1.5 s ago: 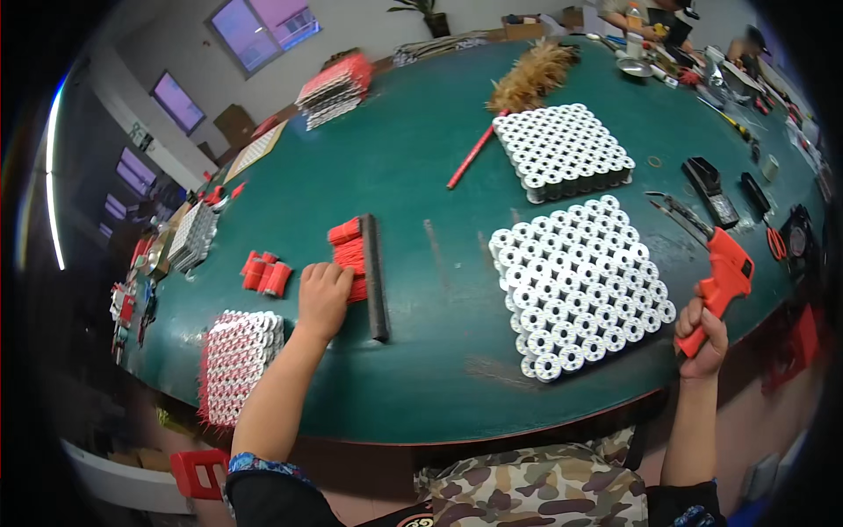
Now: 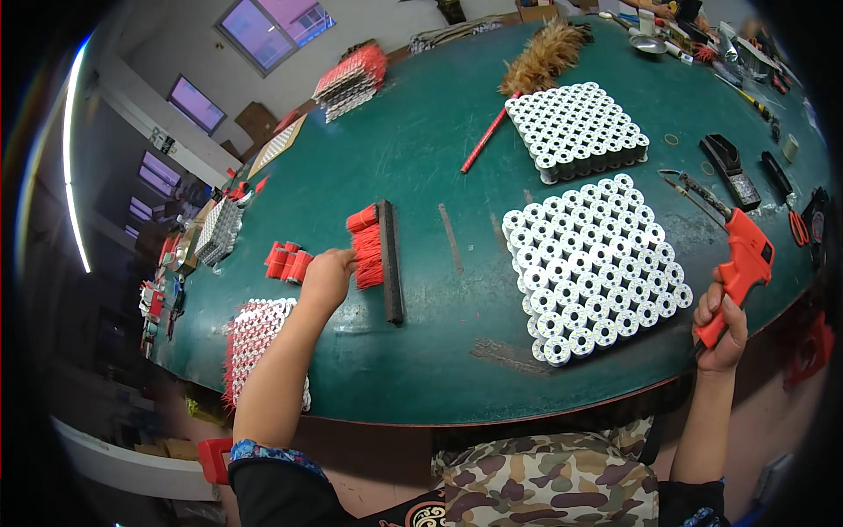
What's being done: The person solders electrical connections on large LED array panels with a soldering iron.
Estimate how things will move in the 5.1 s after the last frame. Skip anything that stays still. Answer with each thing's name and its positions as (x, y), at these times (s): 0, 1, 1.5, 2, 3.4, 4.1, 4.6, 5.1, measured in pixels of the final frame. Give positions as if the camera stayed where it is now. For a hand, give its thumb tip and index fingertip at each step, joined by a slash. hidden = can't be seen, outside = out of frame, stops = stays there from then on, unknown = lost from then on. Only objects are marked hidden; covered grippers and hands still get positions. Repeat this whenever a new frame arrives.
orange soldering gun: (747, 250) (747, 248) (747, 250) (746, 250) (761, 309) (699, 379) (690, 393) (662, 418)
small bunch of red wires: (357, 260) (383, 284) (383, 279) (374, 283) (462, 302) (520, 373) (528, 355) (544, 356)
left hand: (353, 261)/(351, 254) (374, 290)/(373, 289) (371, 286)/(368, 285) (356, 292)/(357, 291) (440, 312)/(452, 298) (499, 372)/(509, 363) (502, 359)/(513, 348) (519, 371)/(535, 353)
right hand: (728, 299)/(715, 269) (729, 299)/(715, 268) (728, 298)/(715, 268) (727, 300)/(713, 268) (727, 365)/(733, 299) (674, 427)/(677, 377) (670, 432)/(671, 378) (634, 452)/(641, 411)

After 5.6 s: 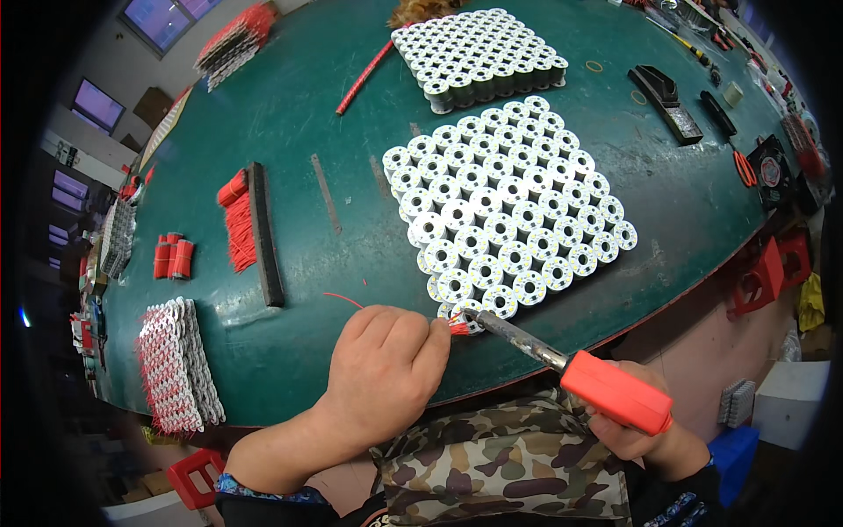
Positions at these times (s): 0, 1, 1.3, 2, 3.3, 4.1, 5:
orange soldering gun: (611, 390) (625, 383) (629, 385) (622, 389) (646, 371) (629, 379) (652, 374)
small bunch of red wires: (457, 325) (455, 328) (471, 331) (476, 328) (488, 309) (485, 310) (501, 316)
left hand: (429, 348)/(442, 326) (429, 349)/(437, 324) (437, 349)/(456, 327) (448, 347)/(462, 324) (462, 334)/(469, 311) (459, 334)/(476, 313) (469, 336)/(487, 316)
right hand: (584, 421)/(593, 367) (602, 419)/(605, 377) (605, 422)/(598, 392) (596, 424)/(608, 373) (621, 410)/(616, 388) (604, 412)/(612, 363) (628, 410)/(623, 380)

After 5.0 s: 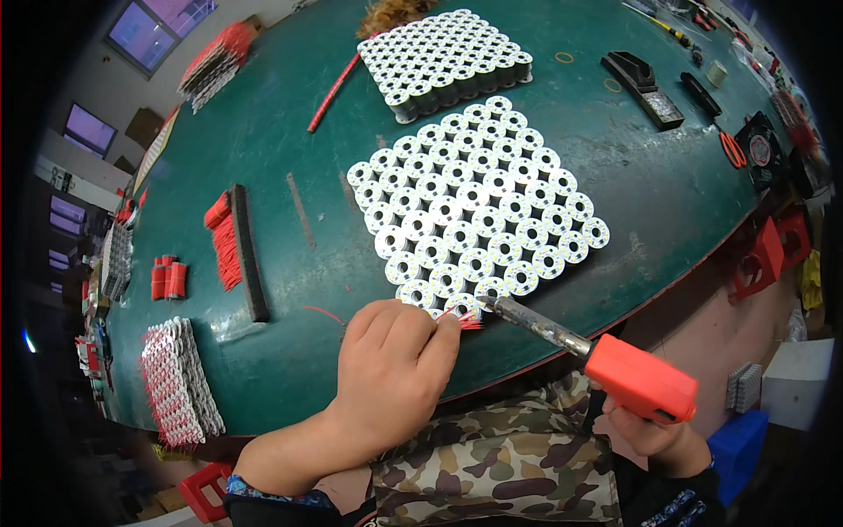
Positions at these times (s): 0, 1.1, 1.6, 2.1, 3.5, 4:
orange soldering gun: (635, 375) (636, 379) (651, 366) (630, 368) (649, 372) (638, 375)
small bunch of red wires: (468, 323) (468, 323) (475, 322) (480, 303) (494, 307) (494, 306)
left hand: (437, 344)/(452, 324) (437, 345)/(453, 324) (443, 342)/(454, 316) (453, 328)/(462, 305) (460, 326)/(483, 306) (462, 326)/(482, 309)
right hand: (611, 413)/(604, 383) (606, 424)/(606, 380) (621, 407)/(618, 377) (600, 408)/(607, 358) (623, 410)/(628, 373) (609, 411)/(626, 361)

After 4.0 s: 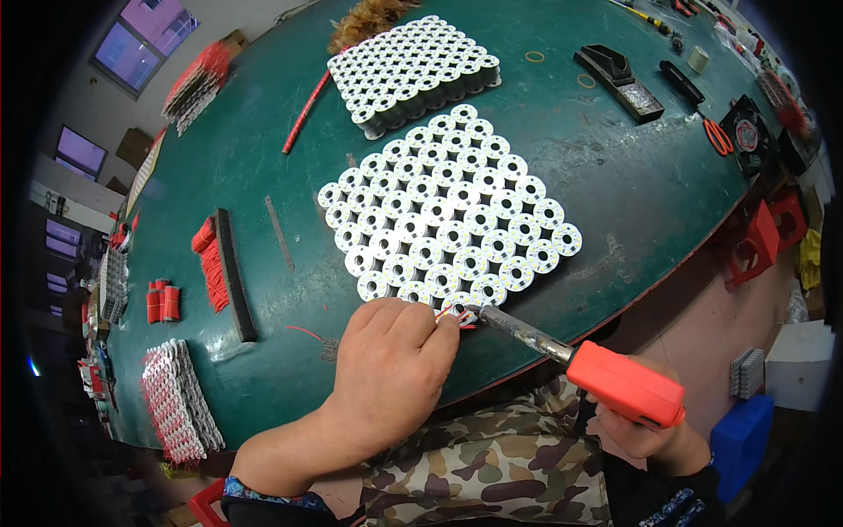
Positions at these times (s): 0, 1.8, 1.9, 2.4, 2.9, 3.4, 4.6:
orange soldering gun: (620, 382) (615, 385) (632, 380) (634, 373) (670, 323) (638, 187) (681, 268)
small bunch of red wires: (465, 320) (463, 320) (463, 321) (457, 333) (442, 378) (325, 303) (332, 259)
left hand: (435, 341)/(452, 323) (431, 341)/(446, 326) (432, 341)/(447, 326) (426, 346)/(443, 331) (417, 380)/(427, 369) (322, 313)/(319, 305) (328, 274)/(326, 262)
right hand: (593, 419)/(606, 369) (591, 421)/(594, 374) (599, 423)/(600, 378) (604, 417)/(603, 385) (648, 371)/(642, 325) (648, 211)/(617, 170) (668, 306)/(654, 240)

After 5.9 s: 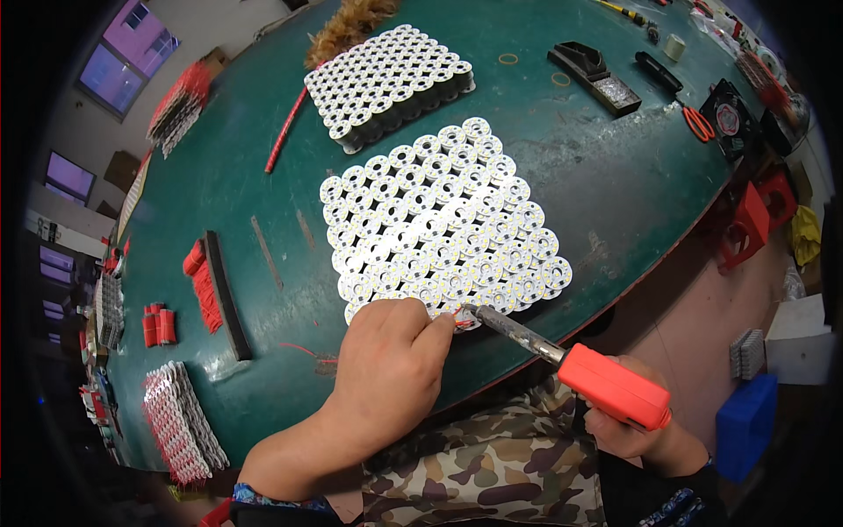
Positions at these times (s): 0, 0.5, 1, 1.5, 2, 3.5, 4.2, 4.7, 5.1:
orange soldering gun: (607, 385) (613, 379) (632, 377) (632, 385) (621, 389) (630, 377) (623, 378) (645, 374) (642, 378)
small bunch of red wires: (461, 323) (462, 321) (458, 322) (463, 320) (465, 319) (478, 302) stops
left hand: (431, 340)/(447, 324) (433, 339)/(449, 322) (433, 337)/(445, 323) (438, 340)/(458, 327) (441, 345)/(457, 331) (462, 329)/(476, 312) (461, 324)/(477, 311) (462, 325)/(477, 310) (474, 320)/(487, 312)
right hand: (583, 417)/(597, 367) (589, 419)/(597, 374) (601, 420)/(608, 382) (601, 422)/(611, 380) (591, 426)/(605, 379) (602, 414)/(614, 372) (598, 410)/(611, 368) (616, 414)/(624, 380) (613, 411)/(628, 371)

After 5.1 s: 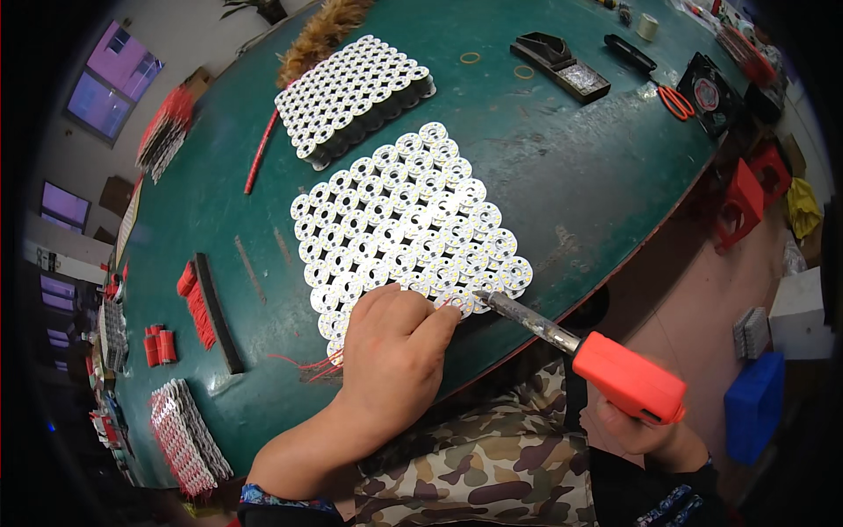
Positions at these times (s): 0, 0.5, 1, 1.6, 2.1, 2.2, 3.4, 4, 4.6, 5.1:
orange soldering gun: (623, 374) (610, 381) (615, 379) (625, 382) (610, 380) (610, 382) (663, 323) (647, 329) (638, 345) (640, 344)
small bunch of red wires: (450, 303) (452, 303) (450, 303) (448, 302) (449, 301) (449, 302) (386, 340) stops
left hand: (441, 325)/(451, 316) (438, 328)/(453, 317) (433, 329)/(452, 315) (436, 326)/(453, 315) (436, 326)/(453, 315) (436, 327)/(453, 314) (241, 338)/(233, 327) (211, 330)/(207, 326) (209, 337)/(208, 329) (205, 339)/(203, 329)
right hand: (595, 410)/(606, 368) (584, 415)/(599, 368) (585, 413)/(597, 365) (592, 417)/(601, 370) (585, 410)/(597, 361) (586, 410)/(598, 361) (639, 361)/(649, 310) (621, 370)/(636, 313) (611, 389)/(610, 346) (611, 391)/(613, 347)

